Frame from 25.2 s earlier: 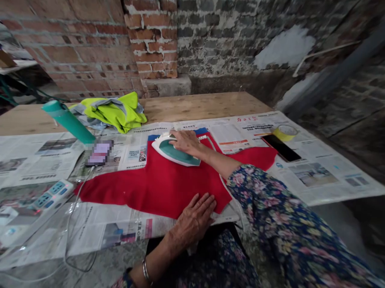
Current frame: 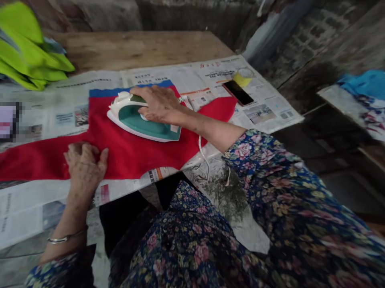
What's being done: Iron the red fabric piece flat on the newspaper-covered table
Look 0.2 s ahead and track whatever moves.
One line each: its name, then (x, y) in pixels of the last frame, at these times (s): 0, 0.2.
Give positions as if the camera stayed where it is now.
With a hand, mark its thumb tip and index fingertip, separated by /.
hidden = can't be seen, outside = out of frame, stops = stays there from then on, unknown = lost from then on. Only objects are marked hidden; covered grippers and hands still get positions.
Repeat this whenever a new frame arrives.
white and teal iron: (144, 118) (139, 109)
right hand: (139, 110)/(130, 93) (134, 99)/(126, 84)

